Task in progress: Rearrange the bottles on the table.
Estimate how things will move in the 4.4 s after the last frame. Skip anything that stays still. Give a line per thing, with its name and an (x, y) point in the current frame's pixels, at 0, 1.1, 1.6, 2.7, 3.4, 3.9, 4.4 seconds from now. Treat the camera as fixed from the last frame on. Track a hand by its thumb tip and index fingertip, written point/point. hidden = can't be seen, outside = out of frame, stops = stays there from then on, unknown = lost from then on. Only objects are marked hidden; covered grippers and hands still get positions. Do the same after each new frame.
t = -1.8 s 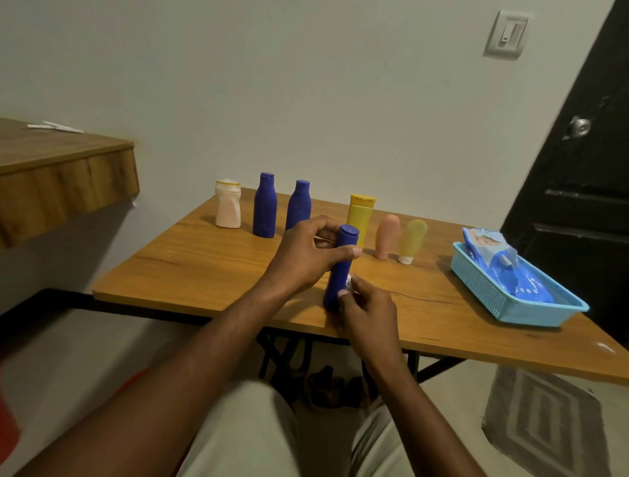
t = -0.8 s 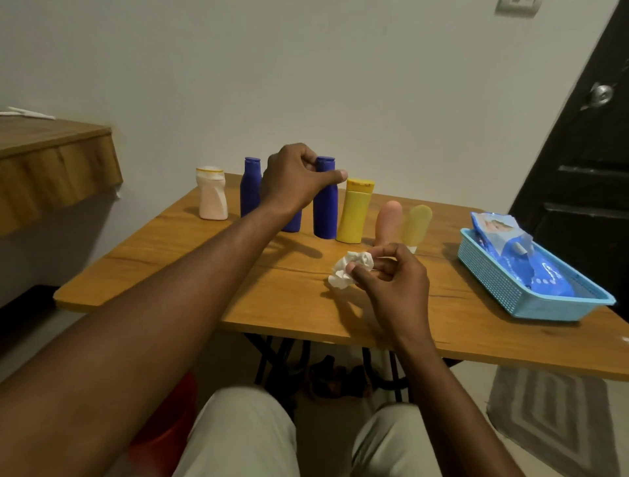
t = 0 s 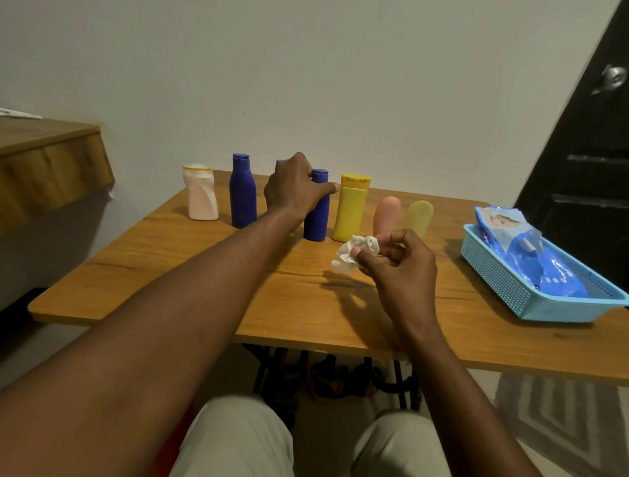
small blue bottle: (316, 208) (321, 206) (322, 199) (312, 194) (312, 199) (288, 194) (288, 194)
medium wide blue bottle: (281, 163) (281, 163) (281, 163) (281, 163) (281, 163) (281, 163) (281, 199)
crumpled white wipe: (353, 253) (351, 258) (350, 257) (338, 254) (341, 253) (334, 250) (323, 253)
left hand: (336, 181)/(308, 173) (326, 173)/(317, 171) (325, 172)/(317, 171) (327, 171)/(320, 146) (321, 177)/(326, 165) (317, 181)/(321, 157) (288, 175)/(291, 162)
right hand: (356, 248)/(374, 239) (354, 253)/(373, 239) (353, 251)/(370, 238) (342, 250)/(358, 237) (345, 249)/(360, 237) (338, 245)/(354, 234) (327, 250)/(339, 239)

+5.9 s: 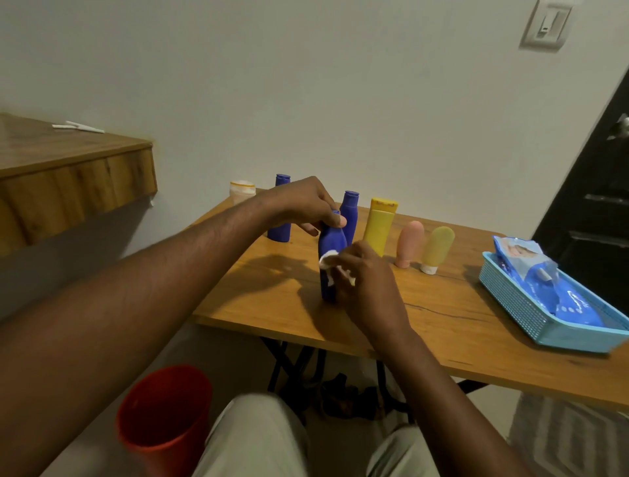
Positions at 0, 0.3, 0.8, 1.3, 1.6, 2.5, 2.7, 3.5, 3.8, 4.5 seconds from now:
medium wide blue bottle: (331, 256) (332, 247) (340, 265) (338, 265) (336, 267) (329, 216) (321, 203) (319, 218) stops
crumpled white wipe: (329, 263) (325, 264) (352, 245) (362, 275) (356, 242) (352, 265) (355, 265) (348, 274) (344, 274) (343, 274)
left hand: (341, 221)/(339, 220) (341, 223)/(338, 223) (349, 224)/(349, 225) (349, 227)/(360, 220) (344, 231)/(364, 220) (326, 188)/(341, 173) (325, 180)/(336, 166) (326, 192)/(330, 181) stops
right hand: (329, 281)/(325, 261) (321, 289)/(315, 267) (353, 251)/(352, 235) (364, 272)/(364, 269) (368, 242)/(362, 231) (359, 257)/(356, 249) (362, 257)/(360, 249) (356, 264)/(354, 257) stops

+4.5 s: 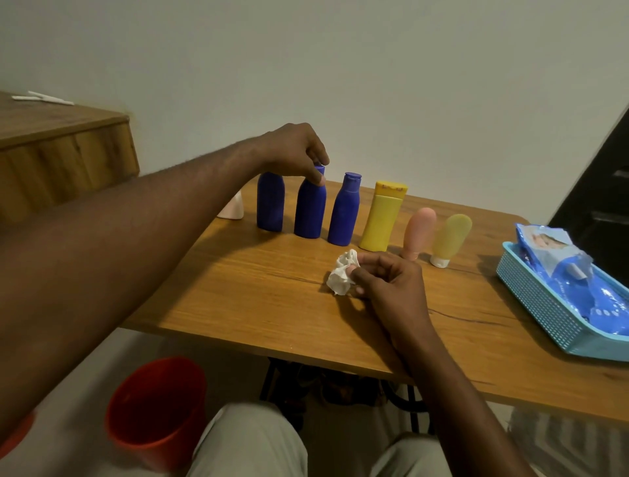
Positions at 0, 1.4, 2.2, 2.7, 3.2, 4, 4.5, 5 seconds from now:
medium wide blue bottle: (311, 204) (322, 196) stops
pale yellow squeeze tube: (450, 240) (450, 240) (450, 240) (452, 237) (455, 181) (434, 190) (442, 182) (463, 157)
crumpled white wipe: (342, 272) (410, 276) (396, 293) stops
left hand: (320, 180)/(324, 160) (402, 273)/(402, 259) (463, 209)/(472, 186) (459, 216)/(463, 196) (454, 166)/(458, 154) (432, 182)/(434, 175) (433, 172)/(434, 161) (446, 185)/(441, 189)
right hand: (354, 266)/(351, 256) (427, 276)/(417, 265) (483, 212)/(480, 198) (460, 228)/(458, 220) (463, 177)/(460, 170) (440, 184)/(438, 178) (442, 176)/(443, 166) (453, 207)/(443, 202)

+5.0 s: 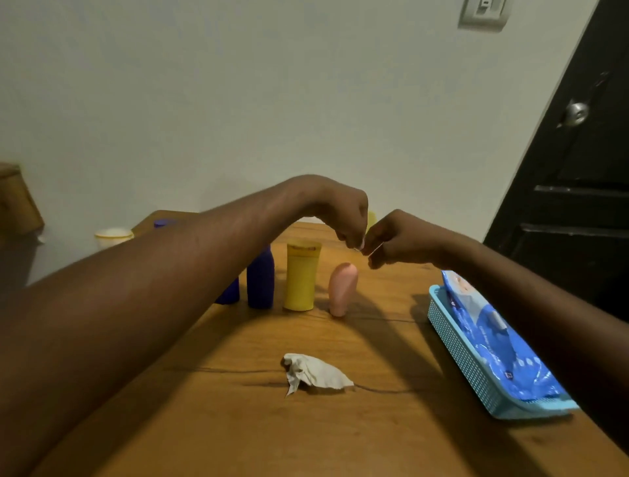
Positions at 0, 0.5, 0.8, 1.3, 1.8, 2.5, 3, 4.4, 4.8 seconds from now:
yellow flat bottle: (302, 276) (302, 276) (302, 276) (302, 276) (302, 276) (302, 276) (302, 276) (305, 223) (304, 221)
pink squeeze tube: (342, 289) (341, 290) (342, 250) (336, 229) (335, 232) (328, 229) stops
left hand: (361, 240)/(359, 241) (346, 261)/(353, 254) (346, 226)/(352, 220) (334, 211)/(342, 209) (334, 216)/(338, 213) (325, 202)/(336, 197) (325, 228)/(322, 229) (305, 204)/(306, 194) (306, 207)/(303, 199)
right hand: (372, 260)/(363, 254) (345, 285)/(345, 270) (347, 244)/(350, 234) (342, 221)/(341, 216) (343, 223)/(340, 218) (350, 213)/(353, 199) (345, 250)/(330, 236) (310, 214)/(319, 202) (312, 214)/(321, 200)

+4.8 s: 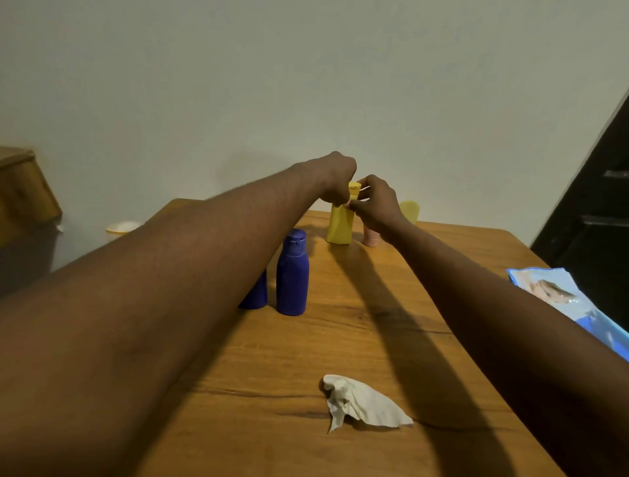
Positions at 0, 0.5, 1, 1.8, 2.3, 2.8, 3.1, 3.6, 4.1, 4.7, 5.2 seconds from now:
small blue bottle: (292, 274) (292, 274) (292, 274) (292, 257) (299, 208) (301, 213) (300, 213) (300, 215) (301, 211) (306, 211) (298, 204)
left hand: (341, 197)/(339, 187) (331, 188)/(334, 172) (318, 229)/(321, 219) (320, 216)/(313, 198) (304, 178)/(301, 171) (301, 192)/(299, 182) (300, 189)/(297, 169) (269, 179)/(272, 167) (291, 195)/(308, 173) (308, 193)/(314, 176) (286, 174)/(293, 167)
right hand: (347, 204)/(357, 188) (370, 190)/(378, 167) (336, 259)/(331, 221) (294, 248)/(302, 233) (298, 207)/(307, 195) (304, 212)/(310, 201) (310, 211)/(317, 195) (316, 212)/(327, 188) (300, 238)/(308, 220) (301, 240)/(309, 229) (306, 236)/(304, 210)

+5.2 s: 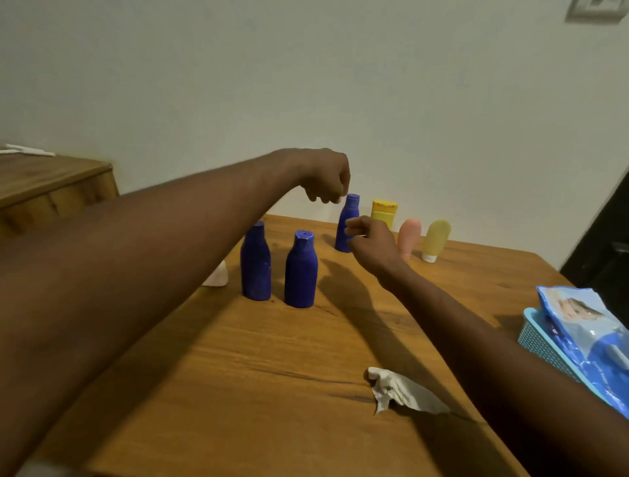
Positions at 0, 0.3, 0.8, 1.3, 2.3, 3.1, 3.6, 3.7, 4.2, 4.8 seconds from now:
medium wide blue bottle: (301, 270) (301, 270) (308, 251) (311, 221) (308, 220) (304, 215) stops
tall blue bottle: (255, 262) (255, 262) (255, 262) (255, 262) (255, 262) (244, 271) (262, 228) (265, 221) (270, 219) (264, 213)
left hand: (338, 193)/(342, 187) (308, 223)/(315, 222) (310, 212)/(315, 208) (312, 188)/(310, 192) (301, 191)/(313, 173) (257, 236)/(272, 218) (263, 207)/(271, 189) (264, 205)/(273, 186) (263, 208)/(272, 193) (237, 200)/(254, 182)
right hand: (350, 247)/(349, 224) (315, 277)/(316, 249) (306, 255)/(316, 239) (311, 221)/(323, 210) (318, 230)/(325, 205) (246, 273)/(265, 250) (269, 236)/(277, 223) (272, 229)/(277, 218) (275, 222)/(282, 213) (263, 231)/(266, 208)

